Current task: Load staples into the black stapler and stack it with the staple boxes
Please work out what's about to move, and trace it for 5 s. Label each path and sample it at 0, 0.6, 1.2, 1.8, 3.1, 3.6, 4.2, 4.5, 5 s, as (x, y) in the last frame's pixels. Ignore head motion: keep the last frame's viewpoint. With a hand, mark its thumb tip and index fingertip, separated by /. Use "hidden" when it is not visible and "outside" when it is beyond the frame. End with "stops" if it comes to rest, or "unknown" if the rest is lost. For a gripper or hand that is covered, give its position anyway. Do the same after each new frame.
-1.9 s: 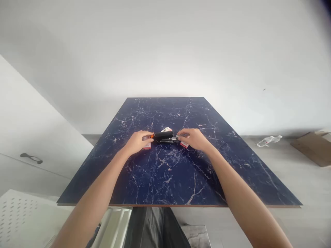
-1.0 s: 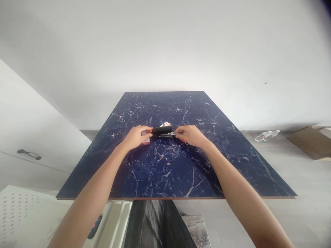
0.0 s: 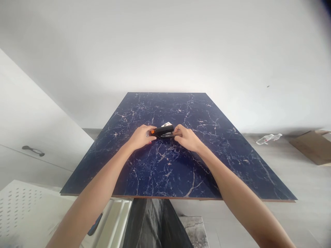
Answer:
black stapler with orange end: (163, 132) (169, 138) (169, 138) (169, 138) (172, 139) (172, 138) (172, 138) (172, 137) (191, 128)
red and white staple box: (148, 138) (147, 137) (161, 146) (163, 149) (163, 149) (163, 149) (163, 149) (166, 151) (200, 142)
red and white staple box: hidden (186, 137) (181, 128) (180, 123) (163, 145) (164, 143) (164, 144) (165, 143) (184, 135)
white staple box with dark print: (167, 125) (167, 125) (167, 125) (160, 129) (160, 128) (160, 128) (163, 130) (164, 133) (182, 126)
left hand: (155, 137)/(157, 129) (150, 143)/(151, 128) (165, 153)/(168, 135) (156, 129)/(160, 126) (166, 154)/(168, 139) (167, 154)/(169, 131) (160, 132)/(163, 130) (163, 155)/(164, 129) (187, 146)/(182, 121)
right hand: (178, 138)/(175, 134) (182, 138)/(184, 130) (178, 131)/(178, 123) (178, 127)/(181, 118) (173, 132)/(170, 128) (171, 132)/(172, 126) (172, 131)/(171, 127) (171, 134)/(172, 128) (189, 134)/(191, 126)

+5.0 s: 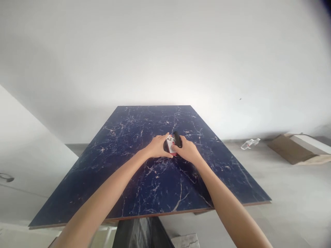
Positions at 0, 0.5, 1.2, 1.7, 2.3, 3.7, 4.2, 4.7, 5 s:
black stapler with orange end: (177, 140) (215, 135) (214, 137) (214, 137) (214, 137) (117, 141) (119, 140) (131, 136) (130, 136)
red and white staple box: (185, 153) (208, 145) (209, 147) (209, 147) (209, 147) hidden hidden hidden hidden
red and white staple box: (172, 147) (207, 140) (129, 147) stops
white staple box with dark print: (170, 138) (204, 133) stops
left hand: (175, 158)/(170, 133) (205, 146)/(197, 130) (157, 153)/(158, 147) (157, 155)/(160, 146) (155, 151)/(162, 149) (114, 134)/(119, 137) (120, 137)/(121, 137) (125, 144)/(131, 134) (124, 139)/(133, 136)
right hand: (176, 145)/(178, 137) (214, 137)/(219, 133) (158, 152)/(151, 145) (159, 153)/(152, 144) (175, 138)/(172, 131) (123, 129)/(126, 134) (126, 131)/(125, 132) (139, 128)/(139, 124) (136, 127)/(136, 127)

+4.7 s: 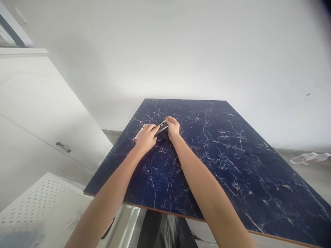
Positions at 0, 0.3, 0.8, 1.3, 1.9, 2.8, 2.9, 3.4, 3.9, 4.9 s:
black stapler with orange end: (161, 129) (160, 128) (160, 127) (157, 128) (155, 130) (153, 130) stops
white staple box with dark print: (249, 137) (249, 137) (249, 137) (249, 137) (144, 129) (145, 127) (148, 126) stops
left hand: (154, 136)/(161, 127) (154, 131)/(162, 128) (152, 130)/(156, 122) (156, 131)/(155, 123) (144, 134)/(141, 127) (144, 129)/(146, 124) (140, 131)/(142, 126) (143, 129)/(147, 125) (144, 144)/(145, 139) (149, 138)/(147, 131)
right hand: (167, 121)/(167, 117) (165, 120)/(164, 120) (164, 126)/(161, 125) (162, 129)/(158, 129) (161, 129)/(160, 126) (164, 130)/(160, 126) (164, 130)/(159, 126) (169, 126)/(165, 124) (167, 126)/(163, 124) (194, 140)/(190, 139)

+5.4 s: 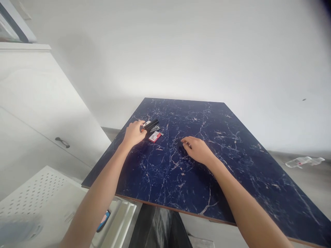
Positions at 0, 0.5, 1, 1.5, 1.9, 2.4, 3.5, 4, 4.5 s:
black stapler with orange end: (151, 127) (150, 126) (154, 126) (150, 127) (150, 127) (150, 127) (151, 126) (153, 126) (161, 131)
white staple box with dark print: (147, 123) (147, 123) (147, 123) (147, 123) (147, 123) (147, 123) (147, 123) (147, 123) (158, 128)
left hand: (143, 130)/(144, 122) (162, 135)/(164, 132) (150, 127)/(151, 123) (183, 148)/(184, 145) (184, 153)/(186, 146) (186, 158)/(188, 152) (148, 127)/(144, 122) (154, 134)/(151, 128) unknown
right hand: (185, 143)/(181, 142) (184, 146)/(180, 144) (184, 146)/(182, 149) (185, 150)/(181, 140) (185, 155)/(181, 141) (186, 160)/(182, 142) (185, 152)/(182, 145) stops

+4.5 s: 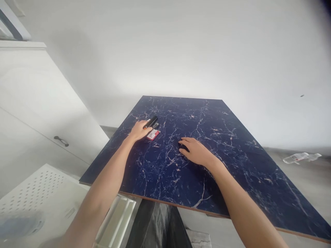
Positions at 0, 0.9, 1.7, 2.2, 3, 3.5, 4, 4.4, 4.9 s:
black stapler with orange end: (158, 129) (175, 140) (171, 138) stops
white staple box with dark print: (152, 125) (177, 134) (174, 133) stops
silver strip of staples: hidden (181, 155) (185, 147) (196, 136) (186, 142) stops
right hand: (181, 149)/(178, 142) (185, 144)/(184, 142) (187, 150)/(189, 152) (194, 139)/(197, 138) (187, 145)/(189, 143) stops

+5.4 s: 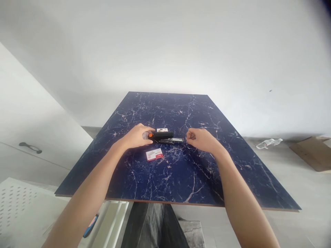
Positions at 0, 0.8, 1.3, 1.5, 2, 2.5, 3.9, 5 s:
black stapler with orange end: (161, 136) (162, 137) (162, 136) (168, 137) (171, 141) stops
red and white staple box: (146, 136) (146, 136) (146, 137) (146, 138) (147, 141) (163, 153) stops
red and white staple box: (155, 155) (155, 155) (155, 155) (155, 155) (155, 155) (156, 161) (163, 147) (162, 148)
left hand: (153, 142)/(155, 131) (152, 142)/(155, 132) (154, 142)/(156, 132) (167, 148)/(166, 136) (152, 149)/(154, 137) (155, 164)/(159, 148) (166, 158)/(169, 133) (160, 144)/(163, 134)
right hand: (188, 140)/(188, 139) (178, 145)/(178, 142) (177, 143)/(178, 141) (177, 137)/(179, 137) (171, 139)/(173, 136) (169, 140)/(170, 134) stops

